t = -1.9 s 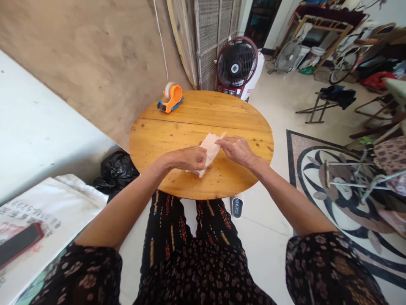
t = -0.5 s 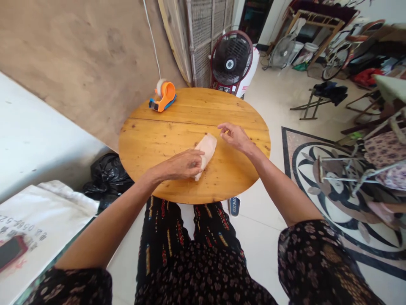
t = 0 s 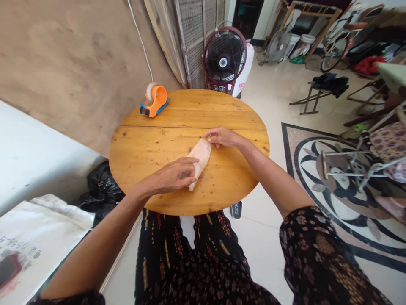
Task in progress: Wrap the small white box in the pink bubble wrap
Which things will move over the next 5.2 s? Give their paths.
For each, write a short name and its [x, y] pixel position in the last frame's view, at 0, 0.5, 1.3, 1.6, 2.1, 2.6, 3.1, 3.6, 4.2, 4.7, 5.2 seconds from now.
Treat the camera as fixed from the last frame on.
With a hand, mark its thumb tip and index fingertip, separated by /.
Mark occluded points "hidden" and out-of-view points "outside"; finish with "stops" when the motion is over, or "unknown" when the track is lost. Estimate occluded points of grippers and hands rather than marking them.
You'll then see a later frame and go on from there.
small white box in pink bubble wrap: [199, 161] [199, 162] [200, 159] [200, 162] [199, 160] [195, 163] [195, 164] [193, 164] stops
left hand: [196, 178]/[189, 182] [195, 177]/[189, 184] [191, 180]/[187, 186] [191, 180]/[188, 186] [193, 179]/[190, 185] [200, 179]/[199, 186] [201, 180]/[201, 185] [200, 181]/[201, 185] [199, 181]/[200, 186] stops
right hand: [209, 141]/[204, 140] [213, 144]/[208, 145] [211, 132]/[211, 132] [219, 122]/[220, 123] [207, 161]/[200, 157] [199, 157]/[198, 157] [197, 150]/[196, 141] [196, 151]/[195, 145] [192, 148]/[194, 146] [192, 147]/[192, 145] [192, 147]/[191, 145]

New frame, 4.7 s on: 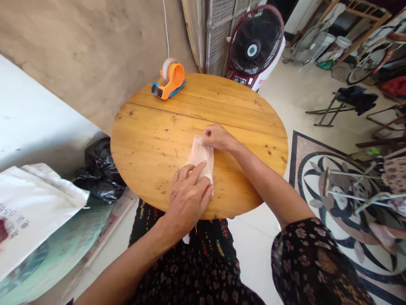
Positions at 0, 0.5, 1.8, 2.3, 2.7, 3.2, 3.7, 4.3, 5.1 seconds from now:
small white box in pink bubble wrap: [202, 163] [202, 163] [199, 174] [196, 175] [192, 180] [190, 181] [197, 184] [197, 183] [199, 161]
left hand: [210, 184]/[207, 189] [210, 182]/[208, 188] [206, 181]/[204, 180] [200, 185]/[203, 180] [198, 182]/[201, 178] [195, 181]/[184, 168] [190, 189]/[194, 178] [184, 186]/[198, 177] [194, 169]/[198, 158]
right hand: [205, 143]/[206, 141] [206, 143]/[204, 141] [205, 169]/[207, 169] [199, 171]/[201, 172] [196, 186]/[205, 188] [199, 190]/[203, 193] [200, 192]/[198, 197] [200, 195]/[198, 202] [200, 153]/[208, 151]

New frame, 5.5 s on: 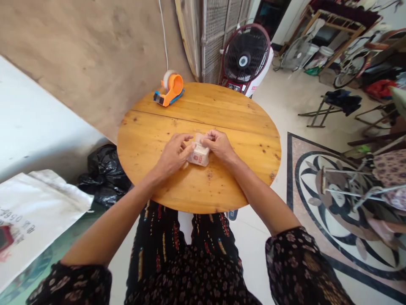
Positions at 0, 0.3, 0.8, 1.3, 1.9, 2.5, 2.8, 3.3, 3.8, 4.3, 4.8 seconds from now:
small white box in pink bubble wrap: [200, 152] [201, 151] [202, 146] stops
left hand: [194, 145]/[194, 139] [201, 155]/[200, 146] [204, 148]/[196, 127] [203, 146]/[197, 126] [201, 144]/[196, 126] [201, 143]/[194, 126] [201, 143]/[196, 126] [200, 143]/[199, 136] [200, 142]/[198, 137] [202, 147]/[201, 140] [202, 146]/[202, 137]
right hand: [200, 141]/[206, 140] [200, 139]/[204, 140] [204, 135]/[207, 137] [205, 136]/[207, 136] [201, 145]/[204, 128] [202, 144]/[206, 127] [202, 145]/[206, 127] [202, 143]/[207, 124] [202, 142]/[203, 127] stops

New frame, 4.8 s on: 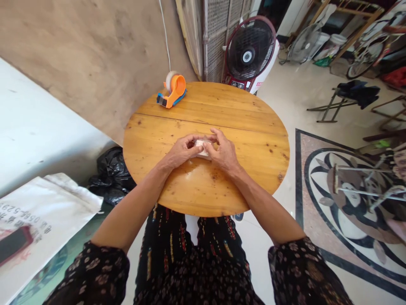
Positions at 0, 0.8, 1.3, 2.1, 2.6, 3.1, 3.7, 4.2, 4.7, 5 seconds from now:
left hand: [205, 148]/[205, 139] [205, 149]/[205, 138] [205, 149]/[205, 140] [203, 152]/[205, 142] [201, 156]/[208, 140] [201, 154]/[205, 139] [201, 154]/[207, 138] [201, 155]/[205, 137] [198, 156]/[205, 142] [199, 154]/[202, 149]
right hand: [205, 144]/[207, 129] [210, 135]/[208, 141] [206, 139]/[201, 139] [204, 147]/[201, 149] [205, 150]/[203, 150] [212, 143]/[211, 143] [207, 152]/[204, 148] [211, 147]/[210, 143] [212, 150]/[208, 143] [210, 151]/[205, 149]

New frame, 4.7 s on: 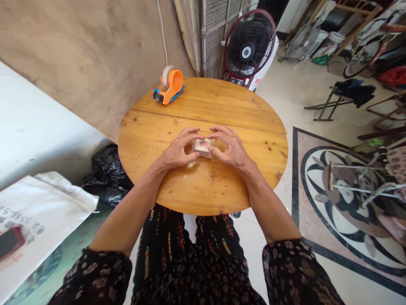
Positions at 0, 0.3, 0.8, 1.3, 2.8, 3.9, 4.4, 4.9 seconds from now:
left hand: [197, 154]/[204, 140] [198, 152]/[201, 147] [198, 152]/[203, 142] [197, 153]/[201, 142] [200, 156]/[201, 128] [198, 147]/[201, 129] [184, 129]/[193, 120] [195, 134]/[205, 128]
right hand: [210, 148]/[207, 141] [209, 150]/[204, 147] [211, 146]/[204, 142] [217, 138]/[212, 140] [204, 159]/[205, 128] [204, 159]/[207, 131] [211, 145]/[216, 122] [208, 132]/[210, 119]

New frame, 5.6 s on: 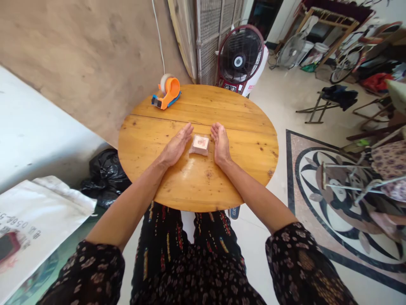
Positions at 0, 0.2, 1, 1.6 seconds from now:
left hand: [183, 129]/[193, 122] [185, 132]/[196, 126] [193, 138]/[204, 130] [183, 129]/[196, 122]
right hand: [223, 126]/[216, 121] [219, 127]/[214, 122] [206, 129]/[202, 120] [219, 126]/[212, 120]

